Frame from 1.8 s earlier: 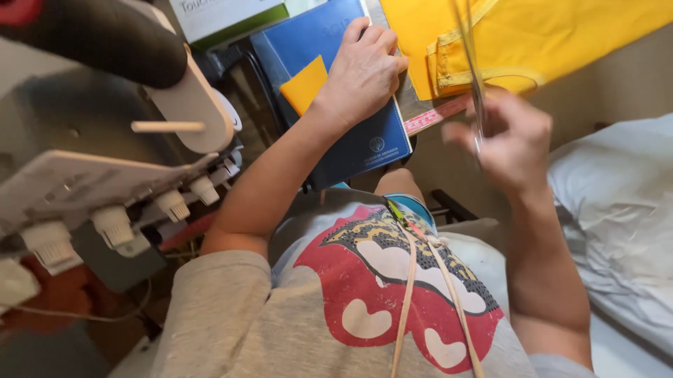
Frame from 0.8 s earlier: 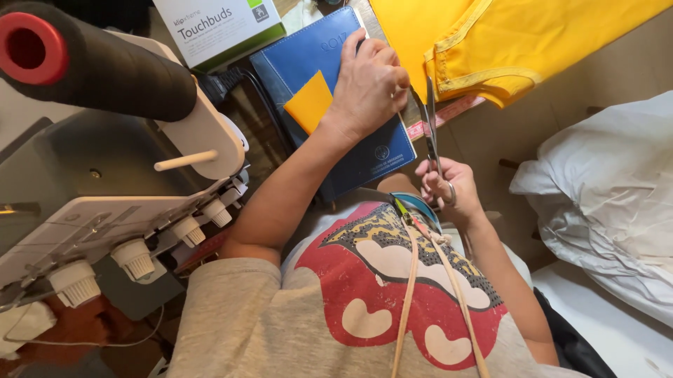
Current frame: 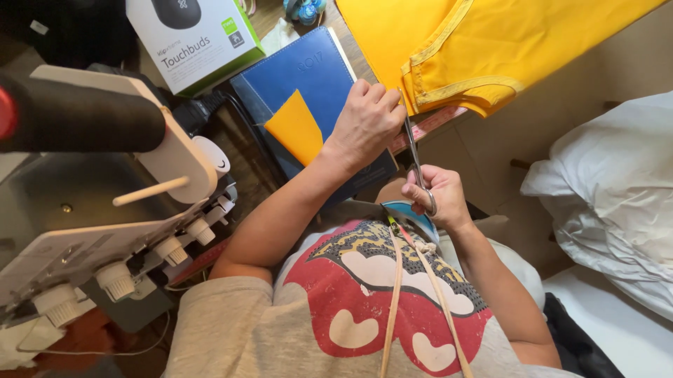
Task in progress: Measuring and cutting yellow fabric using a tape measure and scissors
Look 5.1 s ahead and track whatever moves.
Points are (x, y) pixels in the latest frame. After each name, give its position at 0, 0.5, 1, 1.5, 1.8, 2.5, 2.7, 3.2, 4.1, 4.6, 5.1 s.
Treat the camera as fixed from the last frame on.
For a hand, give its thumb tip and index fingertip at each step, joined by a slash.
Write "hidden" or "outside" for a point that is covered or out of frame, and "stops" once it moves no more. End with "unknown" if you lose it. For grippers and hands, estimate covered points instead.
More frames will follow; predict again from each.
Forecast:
metal scissors: (414, 158) (399, 152) (391, 152) (385, 153) (388, 144) (390, 132) (391, 129) (400, 177) (559, 120) outside outside
left hand: (398, 107)/(393, 117) (382, 124)/(379, 128) (376, 125)/(376, 130) (368, 107)/(370, 95) (366, 99)/(367, 98) (369, 89)/(367, 89) (360, 77)/(359, 78) (363, 59)/(359, 50) (483, 83)/(461, 26) (497, 66)/(465, 31) (514, 17)/(445, 10)
right hand: (400, 187)/(407, 190) (390, 186)/(391, 185) (377, 185)/(384, 186) (370, 185)/(378, 186) (376, 172)/(382, 175) (375, 160)/(385, 168) (376, 155)/(386, 165) (393, 218)/(397, 213) (573, 173)/(571, 142) outside outside

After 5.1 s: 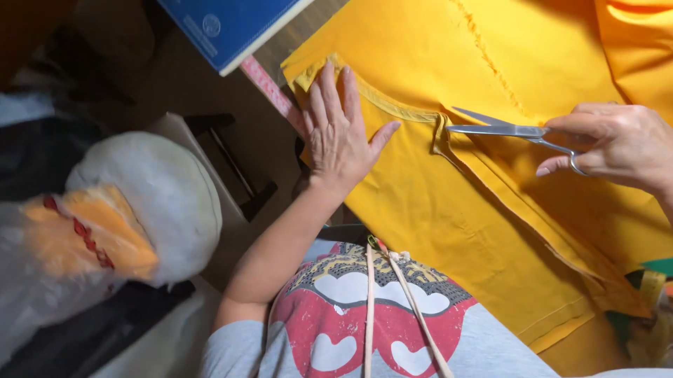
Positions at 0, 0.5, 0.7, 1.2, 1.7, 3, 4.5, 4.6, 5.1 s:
metal scissors: (520, 131) (539, 132) (546, 119) (562, 116) (508, 99) (478, 103) (436, 105) (434, 107) (420, 103)
left hand: (399, 120)/(345, 70) (423, 116)/(343, 67) (422, 116)/(343, 65) (423, 115)/(344, 62) (423, 115)/(339, 64) (418, 118)/(337, 66) (374, 106)/(331, 69) (372, 106)/(331, 70) (364, 96)/(334, 65)
right hand: (542, 173)/(551, 131) (565, 172)/(551, 141) (565, 153)/(544, 132) (589, 150)/(570, 129) (532, 135)/(518, 118) (508, 144)/(497, 119) (452, 149)/(460, 116) (449, 148)/(461, 115) (430, 147)/(449, 117)

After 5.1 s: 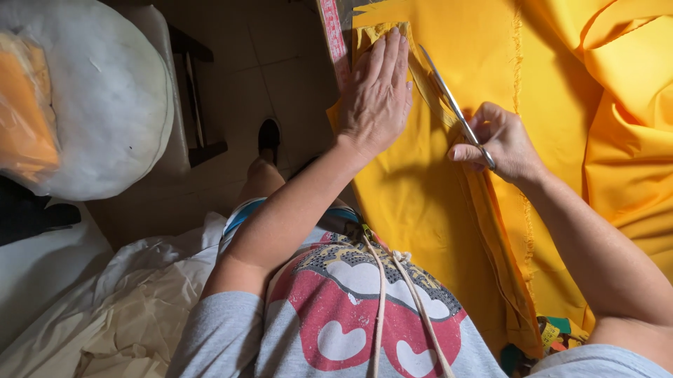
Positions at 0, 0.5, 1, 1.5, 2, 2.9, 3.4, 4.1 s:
metal scissors: (459, 111) (454, 109) (446, 101) (435, 90) (430, 81) (427, 74) (439, 64) (432, 68)
left hand: (412, 82)/(404, 39) (406, 89)/(403, 38) (406, 90)/(402, 38) (404, 92)/(401, 39) (404, 91)/(402, 40) (407, 89)/(400, 39) (403, 86)/(400, 38) outside/(389, 15)
right hand: (451, 153)/(474, 135) (445, 148)/(473, 134) (431, 139)/(465, 126) (420, 126)/(449, 114) (413, 116)/(439, 108) (410, 109)/(440, 103) (436, 94)/(449, 94) (431, 91)/(443, 104)

